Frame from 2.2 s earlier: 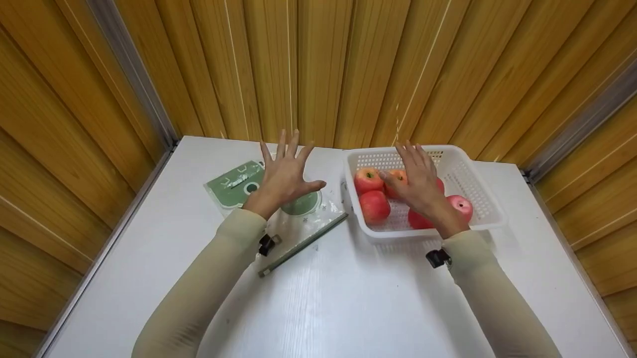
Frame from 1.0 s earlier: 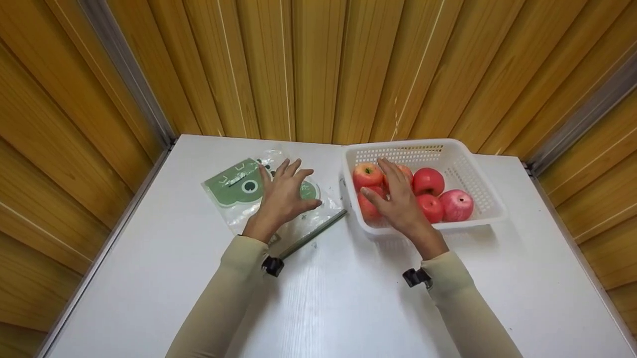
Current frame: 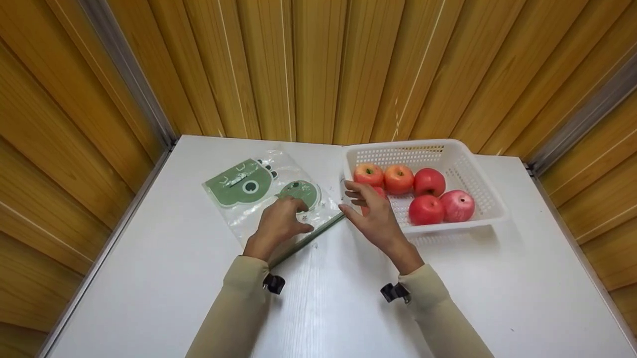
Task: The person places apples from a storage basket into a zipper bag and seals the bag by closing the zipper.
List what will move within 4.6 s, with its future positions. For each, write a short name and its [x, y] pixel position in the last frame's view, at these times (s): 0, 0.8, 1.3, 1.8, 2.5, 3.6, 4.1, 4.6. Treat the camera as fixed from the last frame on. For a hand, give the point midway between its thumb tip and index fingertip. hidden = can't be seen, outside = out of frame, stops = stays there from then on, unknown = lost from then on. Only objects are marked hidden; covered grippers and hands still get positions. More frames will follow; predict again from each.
left hand: [315, 223] [307, 240] [309, 234] [311, 219] [313, 201] [315, 196] stops
right hand: [348, 199] [342, 203] [342, 203] [342, 203] [327, 203] [328, 193] stops

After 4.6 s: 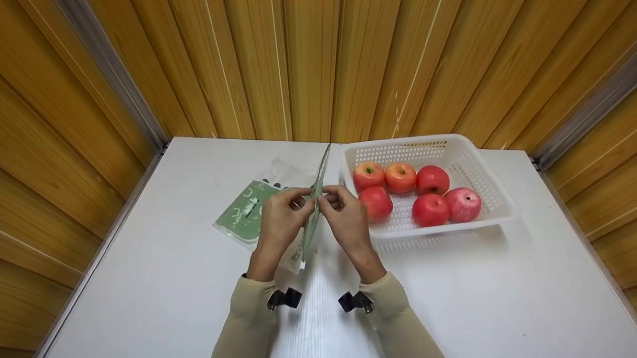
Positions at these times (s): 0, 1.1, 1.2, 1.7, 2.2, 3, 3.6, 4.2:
clear zipper bag with green print: [279, 199] [293, 202] [293, 202] [295, 198] [299, 199] [295, 186] stops
left hand: [318, 199] [266, 184] [261, 184] [253, 185] [280, 185] [283, 168] stops
right hand: [324, 197] [362, 189] [364, 190] [364, 190] [358, 190] [353, 190] [360, 187] [390, 168]

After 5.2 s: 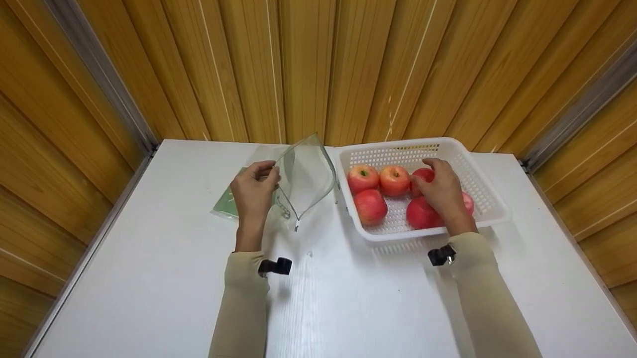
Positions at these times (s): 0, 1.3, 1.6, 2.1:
deep red apple: [423, 181] [424, 183] [425, 179] [418, 166]

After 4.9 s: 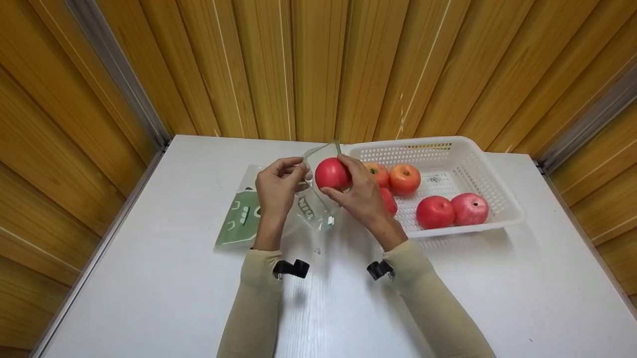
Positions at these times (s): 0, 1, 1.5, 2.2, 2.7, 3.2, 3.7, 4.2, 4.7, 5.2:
deep red apple: [332, 175] [291, 215] stops
left hand: [308, 165] [296, 165] [295, 166] [299, 165] stops
right hand: [336, 175] [350, 178] [353, 179] [363, 181] [376, 185] [386, 192] [386, 198] [383, 202] stops

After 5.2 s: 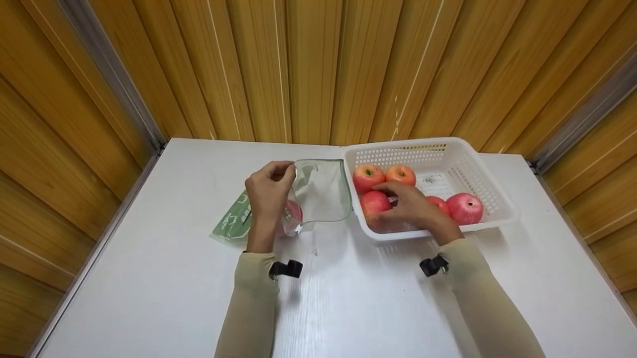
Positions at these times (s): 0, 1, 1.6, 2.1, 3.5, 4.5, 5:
red-yellow apple: [375, 207] [375, 204] [374, 193] [368, 176] [355, 177] [342, 186] [337, 189]
right hand: [378, 206] [379, 203] [382, 193] [377, 178] [363, 179] [345, 188] [340, 192]

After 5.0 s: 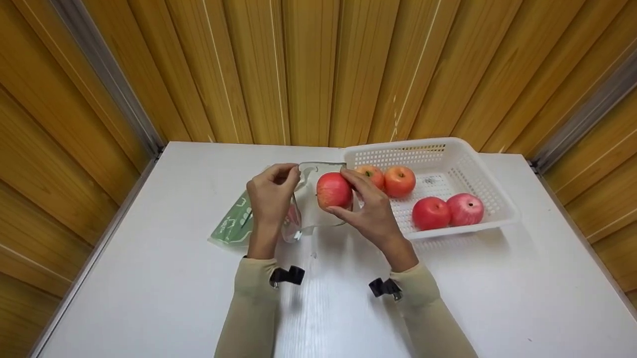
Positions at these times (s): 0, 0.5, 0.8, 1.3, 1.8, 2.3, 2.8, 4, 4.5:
clear zipper bag with green print: [297, 203] [297, 203] [297, 203] [297, 203] [297, 204] [292, 213] [290, 212] [289, 194] [290, 183]
deep red apple: [290, 218] [290, 218] [290, 218] [290, 218] [290, 218] [290, 218] [290, 218] [269, 206] [267, 199]
red-yellow apple: [334, 192] [336, 192] [337, 193] [319, 221] [319, 221] [319, 221] [319, 221] [302, 196] [299, 187]
left hand: [302, 170] [302, 170] [303, 171] [303, 169] [306, 171] [320, 196] [319, 260] [264, 172] [246, 151]
right hand: [339, 194] [338, 195] [338, 194] [343, 192] [345, 190] [348, 190] [351, 188] [358, 181] [351, 156]

